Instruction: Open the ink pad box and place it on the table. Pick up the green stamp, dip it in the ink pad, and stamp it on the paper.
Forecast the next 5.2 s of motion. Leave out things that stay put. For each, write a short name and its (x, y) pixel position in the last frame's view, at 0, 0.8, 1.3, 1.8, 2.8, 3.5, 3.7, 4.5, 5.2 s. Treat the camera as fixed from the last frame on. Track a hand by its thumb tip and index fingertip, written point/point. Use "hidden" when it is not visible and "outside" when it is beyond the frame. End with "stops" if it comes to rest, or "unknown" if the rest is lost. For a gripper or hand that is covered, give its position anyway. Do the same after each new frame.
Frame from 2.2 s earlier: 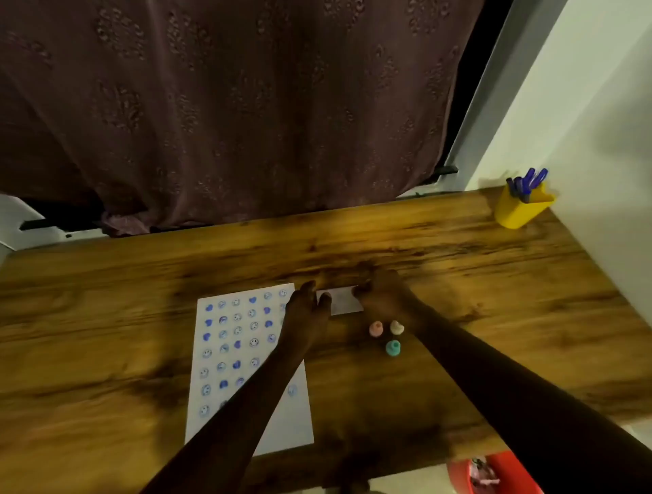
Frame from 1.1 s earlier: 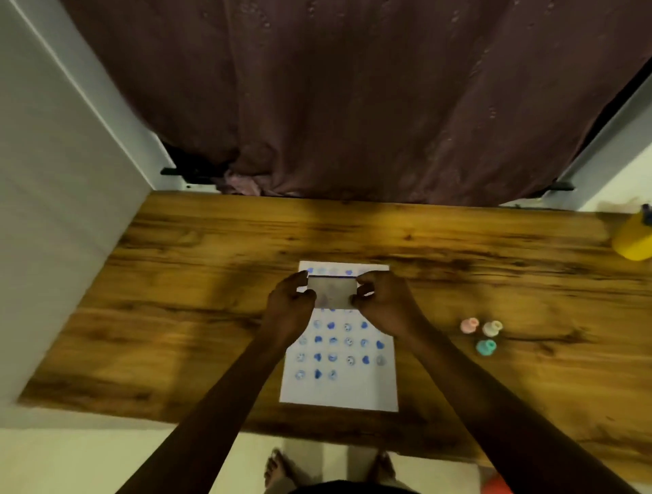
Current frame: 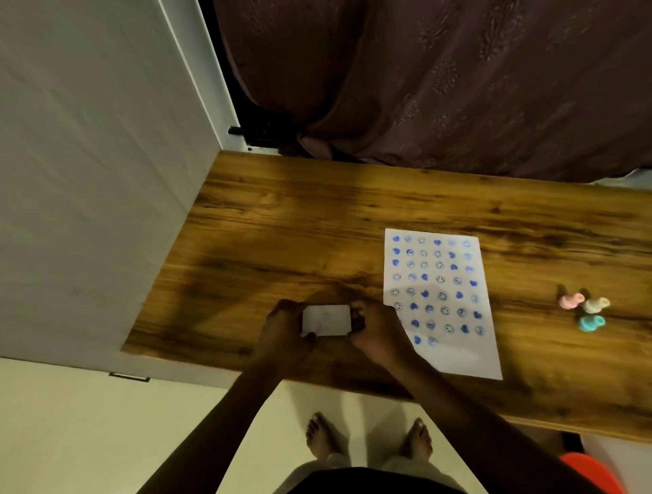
ink pad box with white lid: (327, 320) (332, 319) (327, 312) (328, 306) stops
green stamp: (591, 323) (591, 323) (591, 323) (591, 323) (591, 323) (593, 323) (587, 316) (484, 290) (344, 313)
left hand: (313, 335)/(308, 310) (318, 322)/(324, 301) (315, 288)/(327, 281) (318, 283)/(323, 268) (486, 297)/(481, 283) (567, 329)/(559, 316) (585, 323)/(566, 301) (466, 295)/(468, 283) (298, 297)/(297, 289)
right hand: (345, 331)/(349, 307) (341, 329)/(350, 304) (342, 325)/(353, 302) (347, 324)/(358, 318) (526, 301)/(523, 292) (597, 322)/(600, 305) (596, 310)/(598, 326) (495, 296)/(488, 281) (345, 313)/(341, 293)

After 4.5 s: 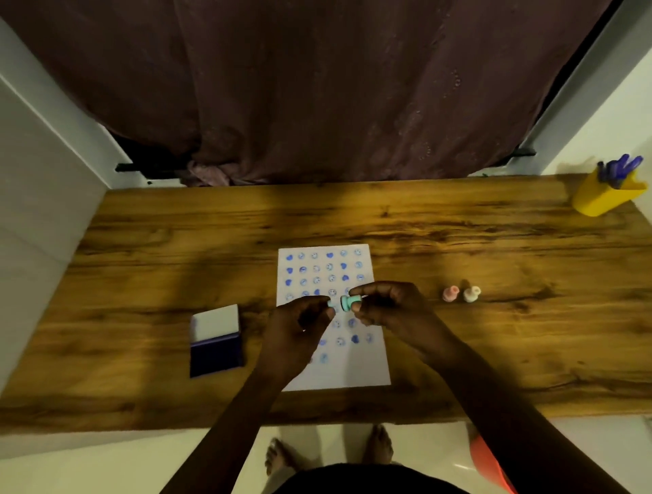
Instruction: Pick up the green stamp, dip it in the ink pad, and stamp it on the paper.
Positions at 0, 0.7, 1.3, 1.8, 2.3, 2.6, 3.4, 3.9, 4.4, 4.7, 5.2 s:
green stamp: (350, 303) (226, 347) (224, 349) (221, 348) (297, 335) (345, 352) (340, 355) (354, 334) (386, 359) (416, 359) (451, 349)
left hand: (332, 311)/(332, 298) (164, 343)/(158, 335) (167, 344)/(166, 336) (190, 343)/(189, 330) (236, 338)/(234, 329) (270, 342)/(268, 336) (279, 336)/(276, 327) (285, 340)/(283, 326) (372, 365)/(379, 351) (400, 360)/(409, 347) (435, 354)/(437, 340)
right hand: (355, 308)/(352, 293) (223, 348)/(224, 326) (226, 357)/(226, 341) (227, 345)/(229, 332) (294, 339)/(301, 331) (340, 355)/(345, 346) (336, 362)/(343, 347) (350, 336)/(356, 337) (385, 358)/(384, 352) (415, 363)/(412, 348) (453, 352)/(446, 342)

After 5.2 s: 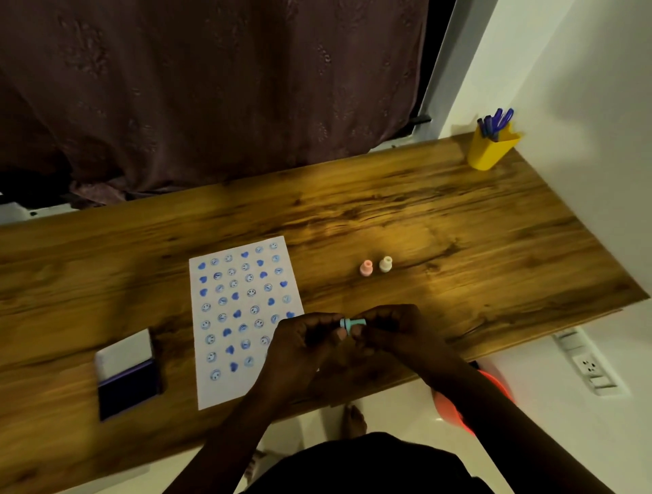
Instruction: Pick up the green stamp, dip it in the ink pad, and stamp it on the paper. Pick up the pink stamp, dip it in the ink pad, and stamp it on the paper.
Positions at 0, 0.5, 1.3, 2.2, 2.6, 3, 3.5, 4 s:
green stamp: (354, 324) (364, 321) (369, 339) stops
pink stamp: (367, 268) (367, 268) (367, 268) (352, 266) (298, 288) (254, 306) (175, 339) (111, 384)
left hand: (342, 333)/(343, 318) (352, 336)/(353, 318) (337, 323)/(338, 307) (318, 312)/(320, 299) (293, 301)/(289, 280) (242, 320)/(236, 302) (116, 373)/(121, 367) (16, 433)/(16, 427)
right hand: (358, 326)/(352, 318) (366, 322)/(360, 312) (368, 342)/(365, 325) (352, 268)/(356, 265) (297, 278)/(300, 291) (249, 311)/(246, 298) (160, 347)/(164, 331) (93, 391)/(101, 378)

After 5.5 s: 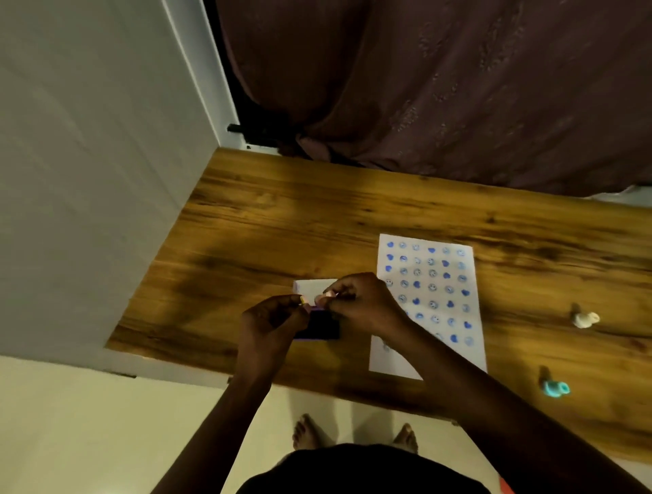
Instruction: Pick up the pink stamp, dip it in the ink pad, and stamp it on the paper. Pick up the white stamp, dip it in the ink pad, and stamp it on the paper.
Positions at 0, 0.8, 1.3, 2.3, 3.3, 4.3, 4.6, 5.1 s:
pink stamp: (325, 298) (469, 352) (461, 356) (494, 335) (562, 358) (581, 390) stops
left hand: (305, 308)/(309, 301) (409, 328)/(412, 319) (415, 330)/(413, 318) (434, 332)/(431, 320) (538, 360)/(555, 345) (553, 352)/(568, 339) (554, 351)/(569, 338) (573, 350)/(568, 336)
right hand: (319, 300)/(324, 298) (462, 347)/(465, 350) (456, 353)/(456, 351) (485, 333)/(487, 337) (575, 357)/(560, 354) (580, 392)/(577, 381) (601, 398)/(588, 358) (585, 316)/(599, 313)

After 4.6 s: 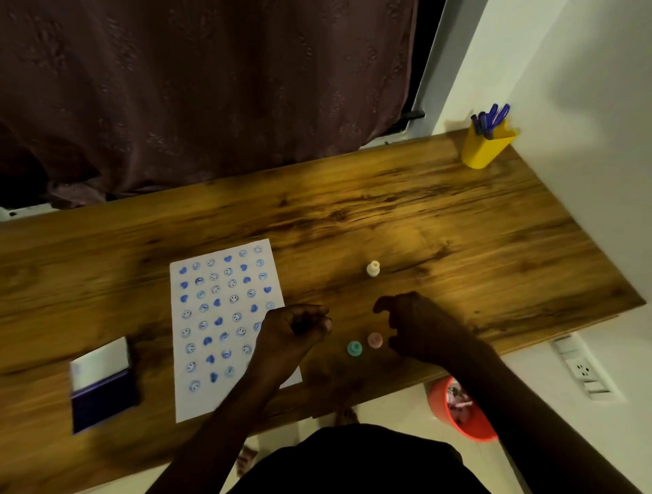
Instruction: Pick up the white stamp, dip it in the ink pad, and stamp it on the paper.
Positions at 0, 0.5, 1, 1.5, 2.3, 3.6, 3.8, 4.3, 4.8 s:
white stamp: (373, 269) (374, 265) (309, 292) (244, 313) (92, 385) (81, 405) (78, 406) (108, 376) (257, 339)
left hand: (328, 321)/(329, 306) (328, 319)/(327, 304) (296, 305)/(291, 279) (222, 324)/(218, 309) outside/(11, 417) outside outside (66, 408)/(72, 394) (162, 370)/(165, 360)
right hand: (389, 339)/(375, 306) (367, 267)/(380, 258) (309, 285)/(308, 291) (244, 321)/(238, 304) (77, 393)/(91, 380) (82, 411)/(84, 401) (71, 406)/(74, 395) (90, 385)/(109, 379) (249, 341)/(254, 339)

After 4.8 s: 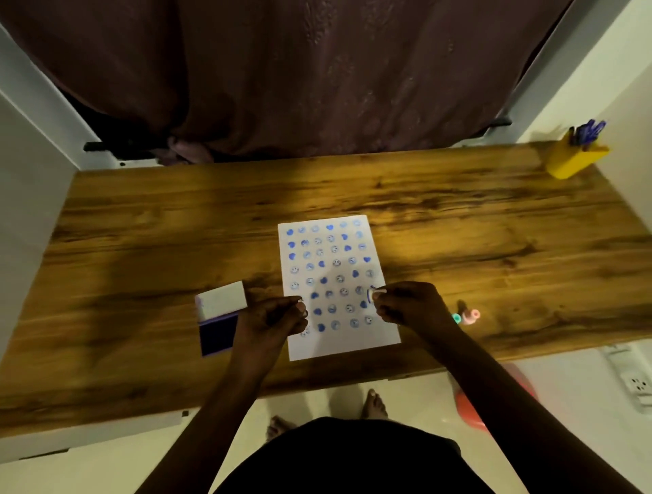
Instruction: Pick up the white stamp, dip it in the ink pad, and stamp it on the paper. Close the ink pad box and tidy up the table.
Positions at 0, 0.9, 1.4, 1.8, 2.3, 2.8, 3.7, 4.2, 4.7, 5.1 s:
white stamp: (376, 295) (383, 316) (385, 314) (426, 279) (442, 286) (461, 274) (458, 298) (456, 299) stops
left hand: (300, 307)/(301, 299) (325, 299)/(317, 286) (336, 296)/(333, 289) (377, 299)/(381, 285) (423, 287)/(432, 274) (449, 280)/(451, 264) (430, 285)/(430, 274) (395, 282)/(396, 271) (300, 300)/(299, 289) (214, 321)/(214, 312)
right hand: (374, 294)/(375, 295) (380, 317)/(383, 312) (381, 312)/(388, 309) (427, 281)/(424, 283) (446, 292)/(439, 278) (468, 273)/(461, 279) (459, 301)/(466, 295) (429, 273)/(433, 276) (327, 280)/(326, 283) (262, 295)/(265, 296)

